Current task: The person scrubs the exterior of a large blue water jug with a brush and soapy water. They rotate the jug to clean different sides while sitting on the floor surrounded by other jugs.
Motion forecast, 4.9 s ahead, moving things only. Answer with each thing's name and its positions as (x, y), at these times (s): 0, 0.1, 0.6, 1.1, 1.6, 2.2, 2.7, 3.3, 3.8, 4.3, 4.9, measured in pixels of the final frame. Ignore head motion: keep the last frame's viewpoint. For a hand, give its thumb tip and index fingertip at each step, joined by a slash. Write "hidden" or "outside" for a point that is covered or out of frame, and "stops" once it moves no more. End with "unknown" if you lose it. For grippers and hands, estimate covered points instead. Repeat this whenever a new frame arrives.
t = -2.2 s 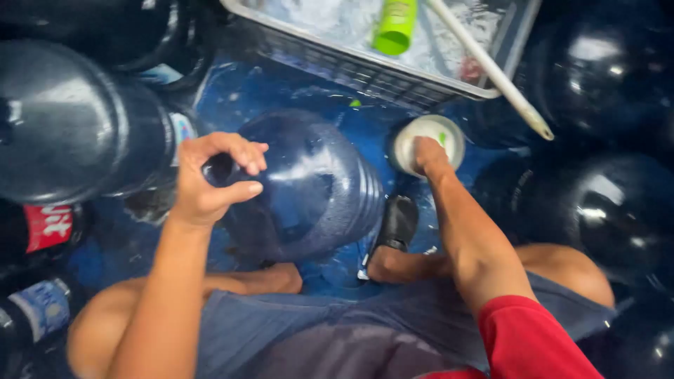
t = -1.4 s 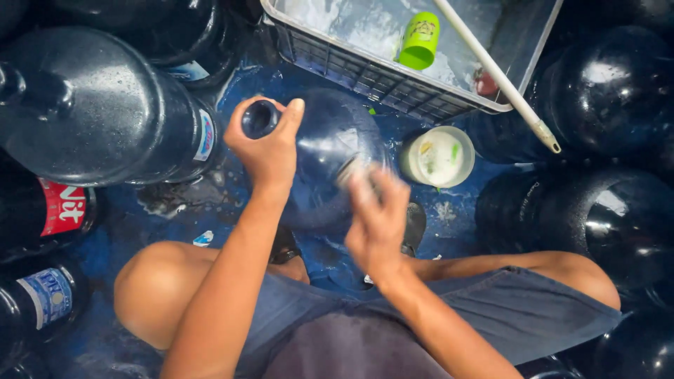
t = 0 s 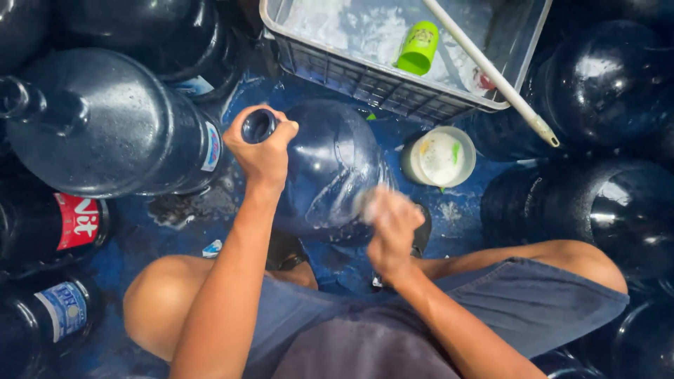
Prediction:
large blue water jug: (323, 168) (322, 169) (323, 175) (322, 180) (314, 181) (338, 170) (330, 190) (314, 184) (310, 186) (303, 186) (301, 186)
small grey scrubbing pad: (368, 205) (376, 165) (323, 191) (324, 229) (375, 187) (342, 191) (364, 126) (361, 155) (319, 212) (335, 234) (345, 192)
left hand: (293, 123)/(282, 122) (298, 126)/(287, 124) (311, 141)/(300, 137) (299, 137)/(287, 133) (298, 142)/(285, 134) (328, 151)/(324, 146) (345, 157)/(324, 157) (300, 139)/(265, 112) (291, 135)/(273, 117) (278, 134)/(267, 121) (283, 135)/(271, 124)
right hand: (381, 221)/(368, 201) (390, 187)/(384, 162) (359, 212)/(320, 188) (365, 244)/(327, 224) (392, 206)/(374, 184) (337, 222)/(342, 186) (378, 167)/(367, 120) (385, 184)/(363, 149) (349, 237)/(318, 216) (351, 257)/(340, 240) (356, 218)/(341, 193)

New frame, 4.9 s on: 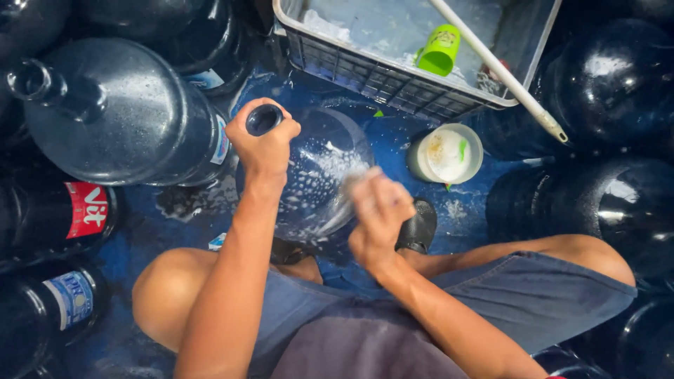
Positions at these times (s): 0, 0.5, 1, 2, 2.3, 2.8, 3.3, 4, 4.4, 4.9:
large blue water jug: (313, 177) (329, 167) (326, 169) (330, 180) (330, 182) (333, 191) (334, 192) (330, 185) (333, 177) (324, 184)
small grey scrubbing pad: (356, 183) (321, 222) (371, 201) (326, 214) (337, 216) (381, 154) (343, 135) (364, 156) (318, 196) (365, 201)
left hand: (295, 126)/(284, 114) (317, 133)/(305, 121) (309, 138)/(294, 122) (326, 165)/(319, 145) (326, 169)/(322, 152) (343, 173)/(338, 155) (335, 172)/(332, 101) (337, 149)/(327, 117) (343, 135)/(320, 115) (309, 133)/(293, 117)
right hand: (367, 209)/(352, 184) (350, 252)/(318, 227) (385, 218)/(364, 200) (367, 235)/(322, 215) (375, 243)/(335, 219) (383, 182)/(384, 147) (368, 160)/(339, 126) (388, 188)/(364, 154) (346, 215)/(305, 202) (378, 233)/(367, 204)

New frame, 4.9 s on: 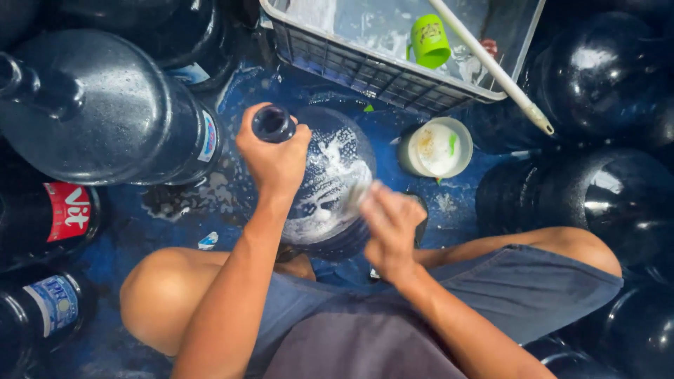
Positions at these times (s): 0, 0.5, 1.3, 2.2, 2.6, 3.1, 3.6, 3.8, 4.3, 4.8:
large blue water jug: (316, 181) (314, 183) (310, 180) (313, 173) (304, 172) (316, 187) (312, 184) (313, 183) (309, 180) (314, 183)
small grey scrubbing pad: (358, 198) (362, 160) (344, 183) (292, 229) (334, 216) (356, 155) (326, 202) (371, 160) (328, 216) (359, 192)
left hand: (300, 130)/(283, 114) (291, 130)/(281, 115) (294, 130)/(285, 113) (287, 118)/(277, 103) (278, 121)/(264, 104) (306, 142)/(302, 123) (299, 139)/(293, 119) (297, 137)/(287, 115) (291, 135)/(278, 112) (301, 160)/(294, 135)
right hand: (372, 230)/(360, 201) (383, 188)/(369, 162) (359, 221)/(343, 190) (330, 250)/(292, 241) (343, 249)/(333, 222) (389, 183)/(356, 156) (363, 238)/(326, 212) (385, 186)/(377, 163) (349, 243)/(330, 223) (382, 225)/(359, 198)

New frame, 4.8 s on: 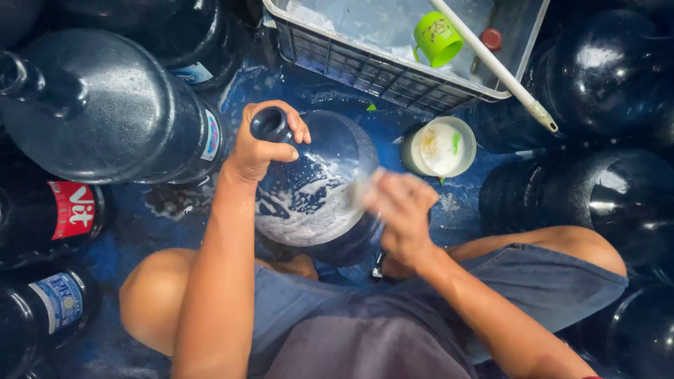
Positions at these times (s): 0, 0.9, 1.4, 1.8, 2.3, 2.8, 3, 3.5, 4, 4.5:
large blue water jug: (316, 182) (308, 180) (309, 180) (308, 176) (312, 177) (319, 183) (322, 189) (322, 192) (330, 198) (323, 192)
small grey scrubbing pad: (361, 192) (356, 184) (346, 226) (360, 205) (360, 165) (318, 203) (366, 146) (334, 143) (330, 140) (371, 132)
left hand: (304, 159)/(296, 133) (290, 154)/(282, 127) (288, 152)/(280, 123) (285, 143)/(275, 116) (298, 140)/(288, 115) (310, 160)/(310, 136) (313, 162)/(313, 141) (322, 163)/(315, 94) (326, 168)/(315, 85) (314, 162)/(301, 89)
right hand: (384, 225)/(362, 198) (367, 223)/(359, 190) (368, 244)/(347, 229) (370, 223)/(357, 207) (379, 202)/(360, 168) (365, 230)/(319, 211) (395, 188)/(367, 143) (338, 181)/(336, 142) (346, 157)/(315, 126) (395, 166)/(373, 133)

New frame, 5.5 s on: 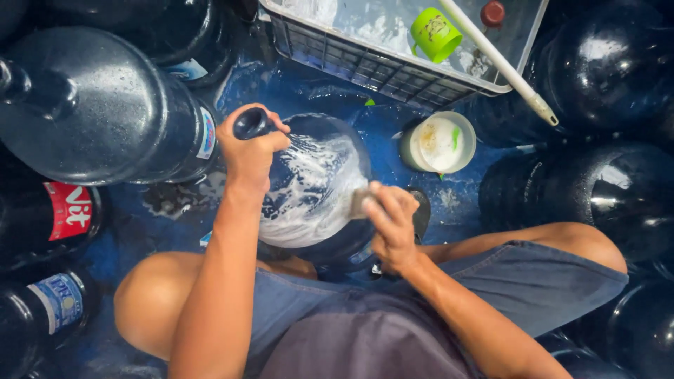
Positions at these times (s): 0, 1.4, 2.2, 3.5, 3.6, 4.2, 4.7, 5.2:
large blue water jug: (309, 184) (307, 180) (317, 191) (316, 193) (317, 197) (311, 186) (313, 187) (313, 176)
small grey scrubbing pad: (361, 202) (342, 199) (347, 170) (344, 149) (345, 146) (373, 165) (350, 172) (340, 225)
left hand: (290, 141)/(275, 119) (286, 143)/(271, 116) (312, 170)/(303, 146) (310, 168)/(310, 146) (321, 171)/(322, 151) (296, 127)/(273, 109) (297, 130)/(281, 110) (291, 129)/(275, 109)
right hand: (373, 230)/(364, 204) (366, 221)/(348, 202) (392, 193)/(349, 171) (339, 181)/(350, 142) (337, 178)/(349, 143) (387, 199)/(380, 166) (372, 202)/(355, 176) (360, 239)/(348, 221)

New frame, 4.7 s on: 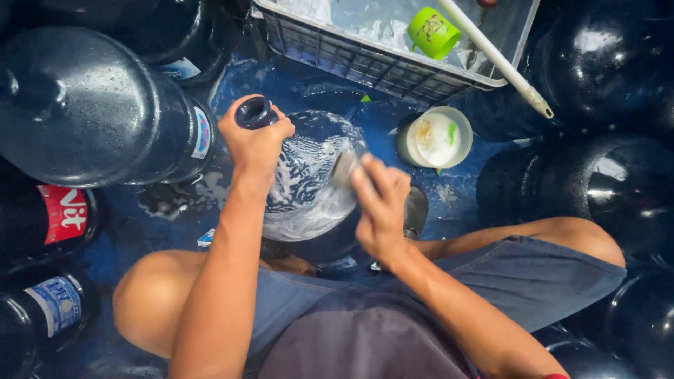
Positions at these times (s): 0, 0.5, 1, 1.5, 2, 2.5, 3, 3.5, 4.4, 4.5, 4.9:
large blue water jug: (309, 184) (309, 173) (311, 179) (313, 181) (310, 180) (310, 180) (320, 173) (321, 167) (325, 171) stops
small grey scrubbing pad: (345, 168) (337, 222) (368, 159) (311, 196) (353, 203) (362, 166) (438, 131) (428, 128) (352, 117) (365, 124) (373, 134)
left hand: (291, 127)/(275, 107) (286, 127)/(269, 106) (294, 131)/(278, 107) (301, 140)/(288, 118) (293, 140)/(277, 116) (292, 138)/(276, 112) (308, 157)/(289, 130) (305, 120)/(300, 108) (324, 114)/(314, 115) (322, 112)/(314, 116) (314, 112)/(309, 108)
right hand: (369, 199)/(351, 173) (357, 236)/(345, 218) (389, 187)/(377, 162) (358, 214)/(316, 196) (372, 231)/(359, 199) (374, 190)/(369, 169) (434, 144)/(442, 132) (438, 142)/(441, 123) (352, 158)/(359, 117) (368, 173)/(372, 125) (386, 181)/(381, 135)

